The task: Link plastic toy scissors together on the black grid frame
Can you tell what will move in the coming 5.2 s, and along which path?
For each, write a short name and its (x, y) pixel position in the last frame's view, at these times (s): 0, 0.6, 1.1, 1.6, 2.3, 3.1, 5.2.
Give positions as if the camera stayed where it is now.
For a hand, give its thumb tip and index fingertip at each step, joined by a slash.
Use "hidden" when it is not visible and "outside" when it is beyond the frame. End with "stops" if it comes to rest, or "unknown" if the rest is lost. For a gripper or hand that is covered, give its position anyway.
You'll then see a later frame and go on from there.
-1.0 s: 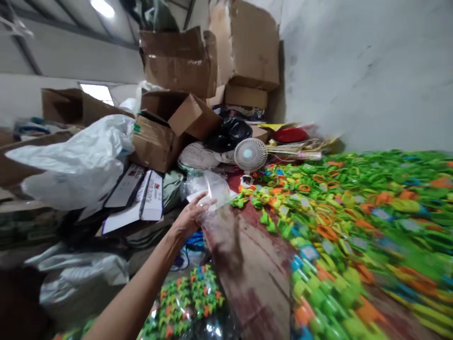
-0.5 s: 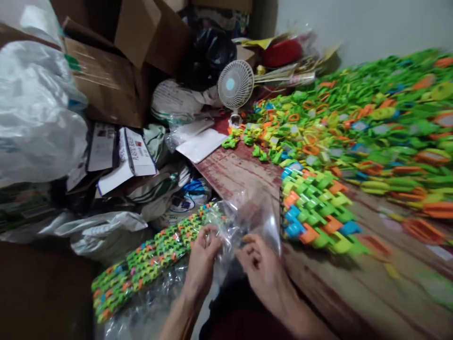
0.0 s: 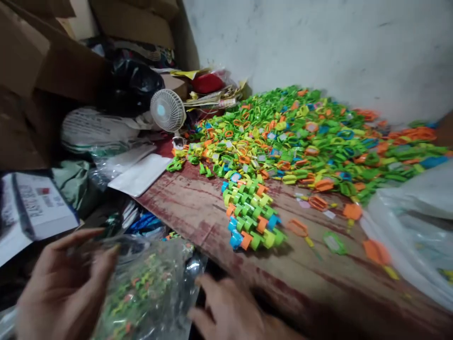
clear plastic bag: (145, 288) (230, 131) (238, 149) (248, 147) (244, 144) (239, 162) hidden
left hand: (129, 246)/(116, 221) (209, 120)/(219, 104) (231, 131)/(227, 132) (223, 150)/(221, 154) (222, 139)/(222, 143) (226, 176)/(224, 181) unknown
right hand: (199, 291)/(202, 283) (267, 118)/(260, 119) (250, 141)/(253, 135) (280, 148)/(275, 143) (275, 139)/(274, 147) (265, 178)/(266, 190) unknown

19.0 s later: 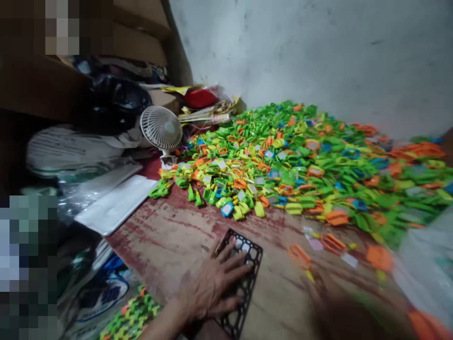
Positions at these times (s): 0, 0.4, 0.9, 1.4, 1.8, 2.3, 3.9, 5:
black grid frame: (237, 281) (230, 279) (230, 279) (230, 279) (230, 279) (239, 296) (241, 322) (231, 318)
blue toy scissors: (226, 209) (226, 209) (232, 222) (273, 242) (255, 249) (252, 229) (283, 263) (283, 263)
orange toy scissors: (299, 256) (299, 256) (299, 256) (299, 256) (299, 256) (299, 256) hidden (230, 248)
yellow toy scissors: hidden hidden hidden (207, 213) (188, 222) (189, 230) stops
left hand: (238, 298)/(254, 267) (232, 210)/(230, 198) (223, 217)/(225, 206) (209, 220)/(209, 208) (190, 223)/(192, 218) (231, 284)/(240, 268) (227, 264)/(227, 251) (224, 253)/(230, 253)
right hand: (303, 273)/(300, 276) (250, 207)/(246, 211) (244, 214)/(242, 217) (262, 249)/(261, 250) (246, 261)/(248, 266) (238, 238)/(241, 245) unknown

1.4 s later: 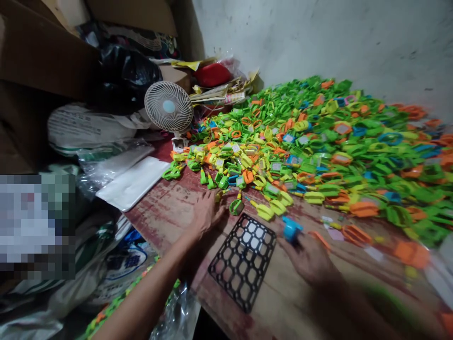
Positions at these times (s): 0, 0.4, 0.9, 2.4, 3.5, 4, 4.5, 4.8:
black grid frame: (243, 260) (243, 260) (252, 276) (255, 300) (247, 295) (253, 297) (271, 302) (272, 312)
blue toy scissors: (291, 229) (270, 234) (268, 214) (300, 250) (300, 250) (300, 250) (286, 245) (279, 243)
orange toy scissors: (320, 241) (320, 241) (320, 241) hidden (242, 231) (241, 229) (242, 234) (243, 237)
yellow toy scissors: (219, 196) (200, 204) (201, 211) stops
left hand: (221, 203)/(221, 191) (202, 204)/(204, 200) (244, 264)/(252, 250) (240, 246)/(240, 234) (237, 235)/(244, 236) (237, 235)/(244, 234) (241, 244)/(244, 245) (244, 248)/(250, 244)
right hand: (278, 235)/(275, 236) (260, 245)/(261, 249) (251, 222)/(254, 229) unknown

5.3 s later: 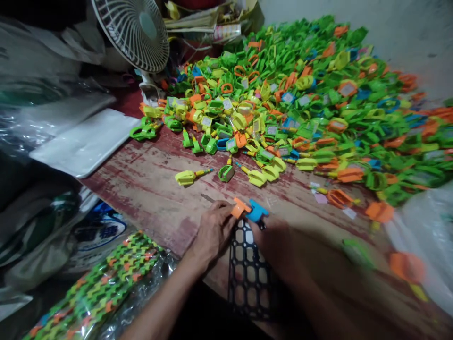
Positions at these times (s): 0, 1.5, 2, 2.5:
blue toy scissors: (256, 212) hidden (232, 209) (233, 214)
orange toy scissors: (240, 208) hidden (216, 210) (217, 216)
yellow toy scissors: (257, 178) hidden (263, 202) (249, 212)

